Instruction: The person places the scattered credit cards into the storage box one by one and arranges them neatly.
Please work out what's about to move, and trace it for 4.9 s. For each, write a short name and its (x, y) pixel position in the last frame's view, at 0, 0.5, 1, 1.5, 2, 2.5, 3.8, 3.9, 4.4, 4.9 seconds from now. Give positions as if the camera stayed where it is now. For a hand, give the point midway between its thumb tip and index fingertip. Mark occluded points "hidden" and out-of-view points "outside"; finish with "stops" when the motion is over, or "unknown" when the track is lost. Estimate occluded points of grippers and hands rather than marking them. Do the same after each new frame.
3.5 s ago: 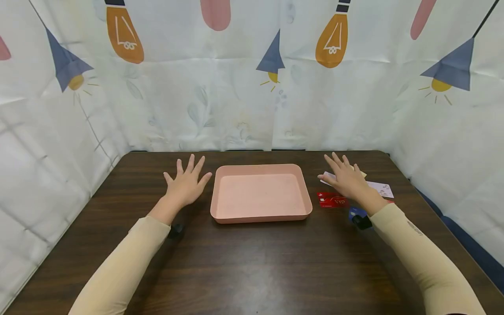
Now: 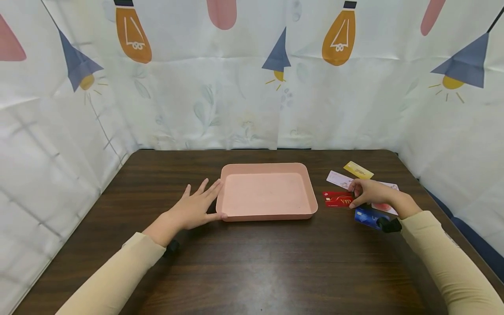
red VIP card: (339, 199) (339, 197) (339, 197) (339, 194) (344, 184) (339, 178) (286, 183) (282, 184) (270, 185) (255, 186)
right hand: (344, 201) (346, 197) (345, 193) (345, 190) (351, 181) (347, 175) (292, 179) (289, 180) (275, 182) (260, 182)

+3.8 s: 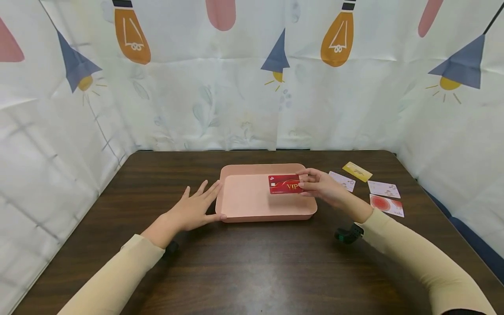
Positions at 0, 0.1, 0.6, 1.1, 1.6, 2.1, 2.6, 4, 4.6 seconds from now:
red VIP card: (285, 184) (282, 184) (269, 186) (255, 186) (247, 189) (245, 189) (242, 186) (241, 182) (241, 182)
right hand: (291, 180) (288, 180) (274, 183) (259, 182) (251, 185) (249, 184) (244, 181) stops

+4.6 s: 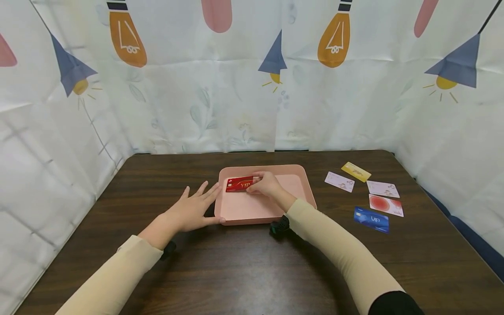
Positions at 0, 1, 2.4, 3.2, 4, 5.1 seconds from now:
right hand: (240, 182) (240, 181) (240, 184) (239, 184) (240, 183) (256, 180)

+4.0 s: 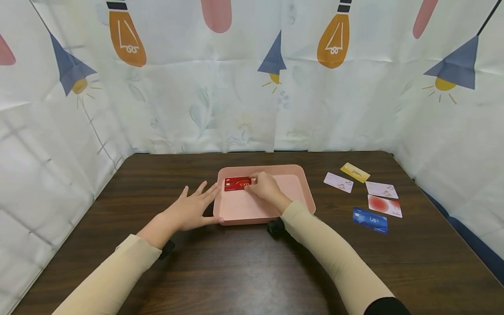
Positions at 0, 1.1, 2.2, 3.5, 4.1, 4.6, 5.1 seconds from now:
right hand: (239, 183) (255, 180) (309, 171) (346, 182) stops

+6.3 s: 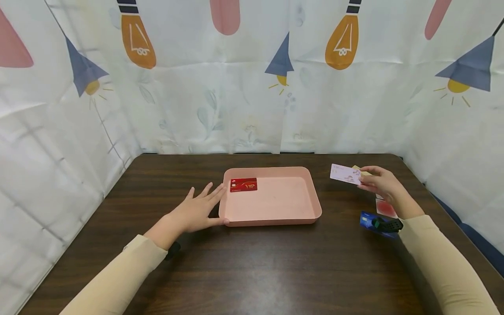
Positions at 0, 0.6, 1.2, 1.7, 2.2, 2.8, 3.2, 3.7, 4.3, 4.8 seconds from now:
pale lilac floral card: (346, 174) (328, 173) (304, 175) (283, 180) (271, 185) (260, 187) (252, 189) (246, 196) stops
right hand: (353, 175) (335, 172) (311, 173) (290, 177) (278, 181) (266, 184) (258, 186) (250, 192) stops

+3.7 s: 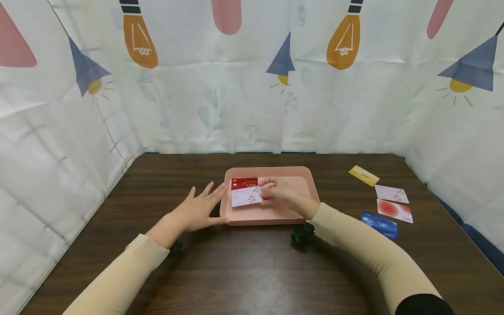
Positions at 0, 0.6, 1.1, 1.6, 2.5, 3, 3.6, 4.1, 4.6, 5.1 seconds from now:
right hand: (251, 191) (248, 192) (248, 192) (247, 194) (246, 199) (246, 200) (246, 200) (246, 200) (246, 198) (255, 187)

